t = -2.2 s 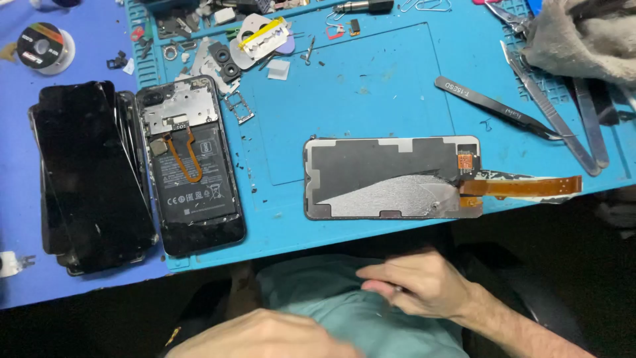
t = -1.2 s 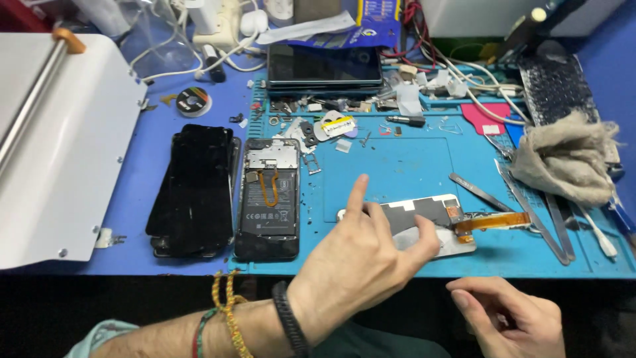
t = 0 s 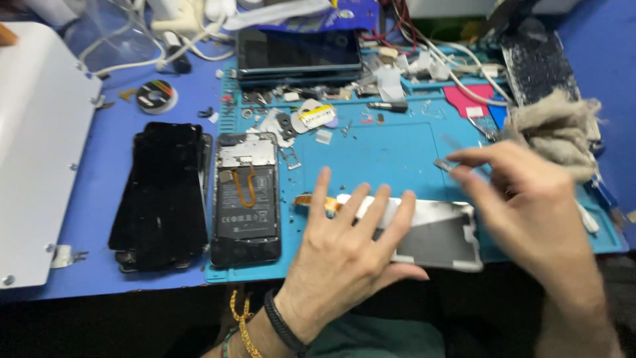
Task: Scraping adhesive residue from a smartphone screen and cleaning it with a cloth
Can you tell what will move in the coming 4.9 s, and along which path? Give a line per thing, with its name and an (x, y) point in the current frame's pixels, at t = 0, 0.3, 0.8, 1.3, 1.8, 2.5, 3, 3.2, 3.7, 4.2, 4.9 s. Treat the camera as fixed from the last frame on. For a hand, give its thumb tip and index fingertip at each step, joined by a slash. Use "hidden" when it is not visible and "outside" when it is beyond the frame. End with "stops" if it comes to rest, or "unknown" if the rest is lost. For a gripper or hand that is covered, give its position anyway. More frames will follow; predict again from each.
smartphone screen panel with orange flex cable: (409, 232) (399, 231) (386, 229) (382, 245) stops
metal flat-blade scraper: (472, 175) (551, 225) (537, 202) (518, 226) (517, 242) (518, 243) (514, 237) (514, 239) (515, 243) (514, 235) (513, 232)
black backing film: (435, 244) (425, 243) (431, 244) (445, 252) stops
left hand: (435, 277)/(410, 195) (429, 253)/(408, 196) (462, 248)/(433, 185) (468, 245)/(435, 190) (466, 239)/(433, 190) (462, 241)/(431, 187) (459, 250)/(429, 186) (459, 250)/(429, 186) (461, 248)/(431, 186) (466, 243)/(434, 182) (465, 243)/(434, 182)
right hand: (455, 173)/(449, 162) (620, 188)/(585, 186) (508, 195)/(529, 189) (515, 203)/(499, 223) (508, 227)/(495, 234) (516, 234)/(492, 239) (499, 220)/(485, 234) (498, 223)/(480, 234) (505, 228)/(497, 247) (500, 224)/(507, 231) (498, 220)/(516, 224)

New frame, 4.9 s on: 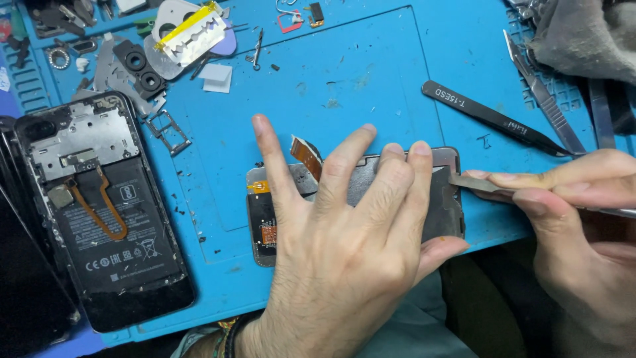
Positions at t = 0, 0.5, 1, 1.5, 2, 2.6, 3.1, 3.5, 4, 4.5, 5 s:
smartphone screen panel with orange flex cable: (355, 206) (355, 207) (357, 207) (358, 207) (359, 207) (359, 207) (361, 207) (360, 209) (364, 217) (360, 211) (352, 205)
metal flat-blade scraper: (552, 201) (554, 200) (559, 196) (560, 190) (557, 189) (560, 190) (567, 188) (615, 162) outside (617, 179) (569, 174)
black backing film: (440, 210) (441, 211) (442, 211) (444, 211) (444, 211) (444, 211) (446, 211) (440, 215) (446, 227) (441, 217) (434, 211)
left hand: (473, 238)/(420, 146) (471, 240)/(420, 148) (467, 242)/(423, 149) (471, 241)/(424, 148) (471, 242)/(424, 147) (472, 242)/(426, 149) (474, 242)/(427, 149) (473, 247)/(427, 155) (473, 254)/(437, 162) (468, 250)/(425, 157) (460, 255)/(417, 150)
right hand: (527, 180)/(560, 188) (517, 175)/(547, 184) (520, 165)/(528, 193) (517, 158)/(516, 183) (511, 159)/(517, 190) (518, 163)/(530, 189) (518, 166)/(551, 182) (611, 140)/outside (624, 132)/outside (548, 150)/(602, 156) (544, 138)/(518, 163)

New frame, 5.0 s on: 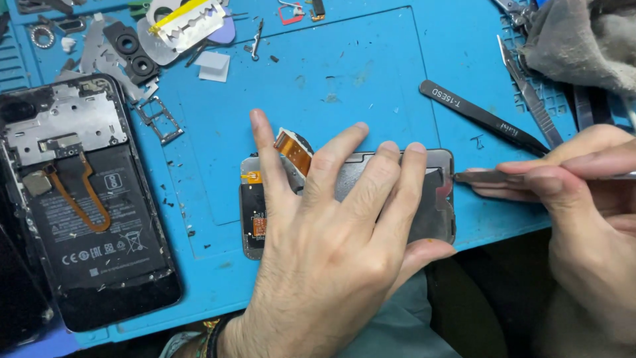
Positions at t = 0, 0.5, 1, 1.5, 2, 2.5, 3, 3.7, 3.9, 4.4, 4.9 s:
metal flat-blade scraper: (556, 177) (546, 183) (544, 181) (549, 184) (548, 184) (556, 185) (555, 187) (554, 191) (553, 192) (553, 189) (556, 188)
right hand: (534, 142)/(508, 166) (508, 160)/(534, 175) (506, 159)/(542, 167) (506, 161)/(534, 173) (511, 159)/(532, 177) (509, 155)/(517, 177) (505, 159)/(513, 183) (503, 167)/(529, 188) (494, 171)/(510, 185) (502, 162)/(509, 184) (505, 162)/(517, 183)

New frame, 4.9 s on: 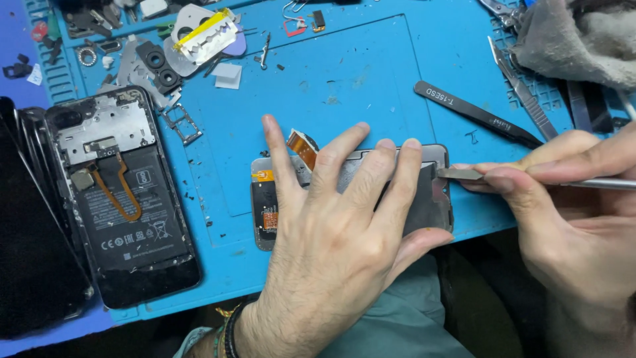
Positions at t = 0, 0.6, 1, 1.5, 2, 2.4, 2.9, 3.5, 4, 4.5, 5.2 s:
smartphone screen panel with orange flex cable: (352, 197) (351, 197) (351, 196) (353, 197) (362, 187) (362, 187) (362, 191) (363, 197) (361, 208) (370, 219) (368, 211)
metal flat-blade scraper: (544, 180) (543, 181) (540, 181) (516, 182) (488, 182) (458, 182) (459, 231) (462, 290) (458, 344) (457, 205) outside
black backing film: (426, 203) (425, 203) (426, 203) (419, 205) (414, 207) (405, 207) (398, 228) (405, 284) outside (364, 284) outside
left hand: (451, 238)/(412, 145) (451, 238)/(412, 145) (450, 240)/(413, 144) (453, 239)/(405, 145) (433, 255)/(377, 148) (424, 256)/(349, 135) (422, 249)/(370, 149) (394, 238)/(377, 165) (416, 244)/(303, 188) (333, 289)/(279, 224) (334, 292)/(251, 201)
right hand: (495, 157)/(507, 177) (493, 161)/(521, 178) (480, 164)/(511, 176) outside/(586, 154) (430, 167)/(447, 162) (433, 160)/(449, 187) (449, 215)/(435, 224) (438, 299)/(435, 304) outside (426, 235)/(424, 235) outside

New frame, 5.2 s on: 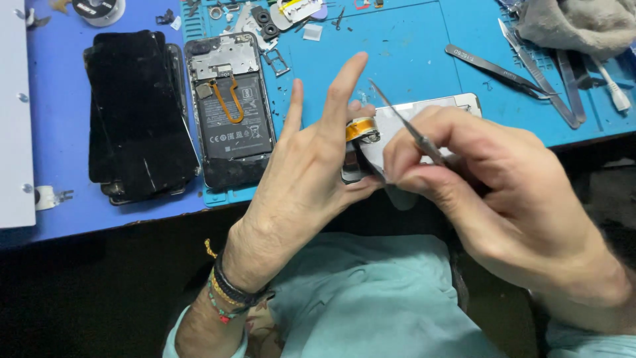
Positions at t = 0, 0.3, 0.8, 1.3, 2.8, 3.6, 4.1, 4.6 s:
smartphone screen panel with orange flex cable: (409, 137) (414, 139) (420, 136) (416, 136) (416, 136) (442, 104) (412, 117) (409, 119)
metal flat-blade scraper: (429, 149) (500, 175) (511, 253) (535, 208) hidden (576, 94) (565, 151) (557, 154)
black backing film: (380, 175) (414, 195) (429, 240) (469, 233) hidden hidden hidden hidden
left hand: (385, 187)/(362, 61) (382, 185)/(369, 75) (387, 192)/(382, 106) (462, 311)/(463, 277) (356, 206)/(348, 193) (496, 124)/(462, 83) (469, 136)/(450, 64) (457, 148)/(438, 75)
right hand: (409, 162)/(404, 180) (472, 197)/(464, 205) (486, 265)/(478, 274) (499, 214)/(492, 226) (385, 222)/(397, 222) (560, 86)/(581, 82) (557, 139)/(541, 153) (551, 144)/(534, 152)

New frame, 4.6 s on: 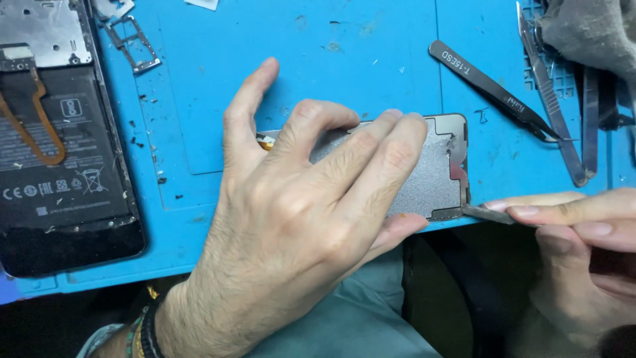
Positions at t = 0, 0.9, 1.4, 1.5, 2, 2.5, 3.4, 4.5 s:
smartphone screen panel with orange flex cable: (358, 174) (363, 172) (365, 175) (369, 174) (371, 176) stops
metal flat-blade scraper: (556, 231) (560, 230) (557, 232) (557, 233) (560, 234) (564, 234) (567, 233) (580, 231)
left hand: (424, 220)/(410, 121) (426, 213)/(405, 132) (422, 226)/(406, 135) (427, 221)/(409, 137) (429, 222)/(412, 138) (428, 223)/(412, 138) (429, 222)/(412, 138) (428, 226)/(421, 139)
right hand: (552, 218)/(524, 213) (542, 207)/(526, 221) (541, 209)/(526, 221) (534, 215)/(560, 234) (526, 208)/(538, 224) (528, 198)/(527, 219) (534, 203)/(540, 219) (532, 191)/(525, 204)

